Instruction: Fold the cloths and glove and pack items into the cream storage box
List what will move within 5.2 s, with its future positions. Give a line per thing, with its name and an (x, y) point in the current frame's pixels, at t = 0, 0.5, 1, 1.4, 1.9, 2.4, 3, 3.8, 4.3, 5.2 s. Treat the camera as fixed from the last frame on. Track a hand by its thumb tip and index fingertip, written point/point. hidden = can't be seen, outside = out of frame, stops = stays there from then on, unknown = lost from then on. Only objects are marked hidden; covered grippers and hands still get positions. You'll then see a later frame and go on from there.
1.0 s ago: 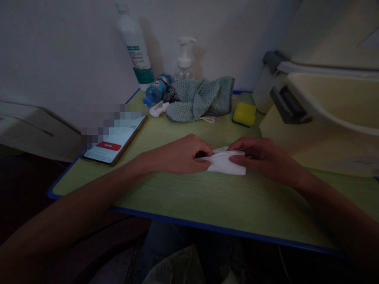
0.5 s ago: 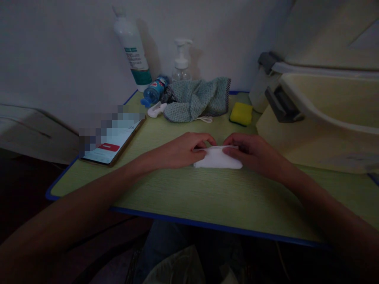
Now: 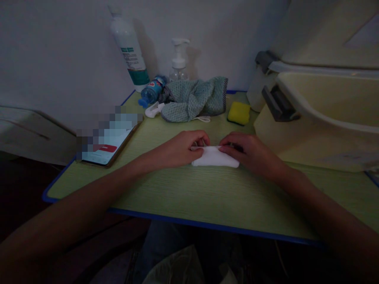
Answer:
white cloth: (215, 158) (216, 157) (219, 160) (219, 159) (217, 150) (219, 151) (220, 151) (222, 145) (220, 148) (220, 158)
left hand: (201, 150)/(209, 148) (203, 149)/(219, 150) (209, 155)/(224, 156) (206, 153)/(225, 156) (211, 161)/(221, 153) (215, 157)/(213, 156) (220, 166)/(217, 158) (219, 163)/(220, 156) (220, 172)/(223, 155) (222, 173)/(218, 174)
right hand: (219, 147)/(219, 152) (219, 147)/(221, 148) (222, 146)/(230, 150) (228, 165)/(225, 157) (229, 150)/(226, 149) (225, 147)/(229, 145) (221, 151)/(225, 143) (222, 163)/(227, 125) (225, 150)/(217, 126) (218, 156)/(227, 163)

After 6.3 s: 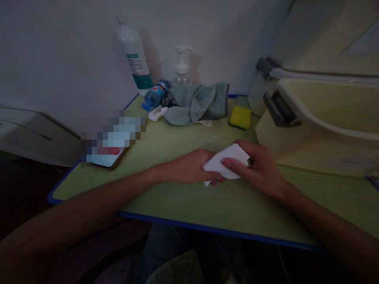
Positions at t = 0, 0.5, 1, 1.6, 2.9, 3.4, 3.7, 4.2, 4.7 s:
white cloth: (224, 160) (225, 159) (229, 157) (238, 148) (236, 151) (232, 151) (231, 155) (233, 155) (235, 151)
left hand: (224, 180)/(221, 179) (225, 181)/(220, 180) (225, 174)/(223, 171) (234, 169)/(231, 176) (236, 176)/(228, 185) (236, 171)/(231, 174) (239, 174)/(228, 180) (240, 174)/(226, 180) (238, 181)/(225, 186)
right hand: (221, 157)/(236, 166) (221, 160)/(234, 165) (221, 156)/(233, 162) (229, 162)/(209, 143) (238, 138)/(236, 150) (236, 143)/(232, 158) (231, 150)/(242, 161) (242, 145)/(253, 167) (248, 140)/(248, 161)

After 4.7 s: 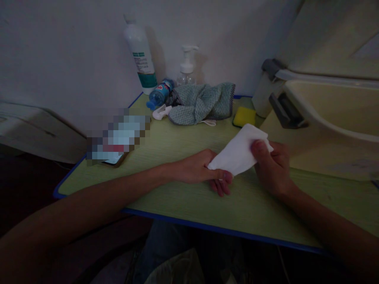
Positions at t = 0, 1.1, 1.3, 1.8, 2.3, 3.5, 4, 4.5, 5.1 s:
white cloth: (240, 151) (224, 172) (224, 175) (223, 183) (231, 173) (235, 155) (235, 153) (234, 144) (232, 143)
left hand: (243, 182)/(229, 186) (243, 168)/(232, 179) (244, 173)/(230, 180) (241, 187)/(219, 190) (240, 189)/(227, 192) (243, 176)/(231, 178) (242, 176)/(232, 177) (242, 167)/(233, 172) (236, 172)/(235, 170)
right hand: (254, 141)/(252, 162) (232, 157)/(244, 174) (228, 161)/(242, 175) (219, 171)/(234, 179) (229, 160)/(241, 178) (243, 151)/(256, 169) (248, 151)/(256, 172) (231, 158)/(237, 165) (227, 152)/(236, 163)

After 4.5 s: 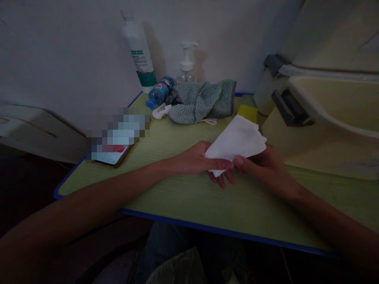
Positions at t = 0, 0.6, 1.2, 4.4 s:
white cloth: (236, 144) (234, 142) (232, 153) (320, 149)
left hand: (244, 167)/(235, 172) (238, 172)/(237, 170) (219, 161)/(235, 171) (318, 105)/(303, 87)
right hand: (232, 158)/(238, 165) (228, 151)/(238, 163) (229, 159)/(230, 164) (323, 148)/(299, 142)

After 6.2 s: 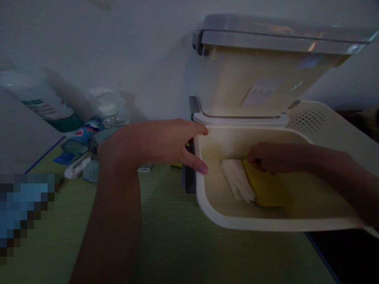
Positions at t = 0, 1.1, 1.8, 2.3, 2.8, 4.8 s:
white cloth: (237, 180) (237, 180) (238, 184) (235, 189) (228, 178) (228, 178)
gray-green cloth with checkered trim: (101, 151) (101, 151) (101, 151) (101, 151) (101, 151) (138, 231)
left hand: (207, 166)/(208, 134) (208, 167)/(210, 136) (208, 166)/(208, 135) (206, 166)/(206, 138) (184, 160)/(190, 129) (126, 195)/(129, 191)

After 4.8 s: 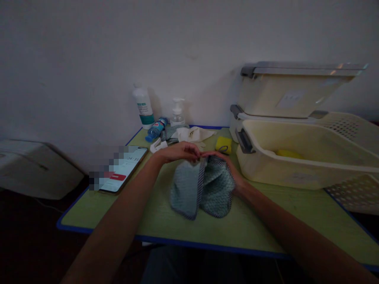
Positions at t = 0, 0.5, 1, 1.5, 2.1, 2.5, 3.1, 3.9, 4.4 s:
gray-green cloth with checkered trim: (201, 185) (200, 188) (200, 183) (200, 184) (201, 186) (200, 198) (199, 198) (194, 181) (199, 178)
left hand: (196, 159)/(197, 158) (194, 151)/(195, 143) (200, 148)/(191, 158) (201, 149)/(196, 159) unknown

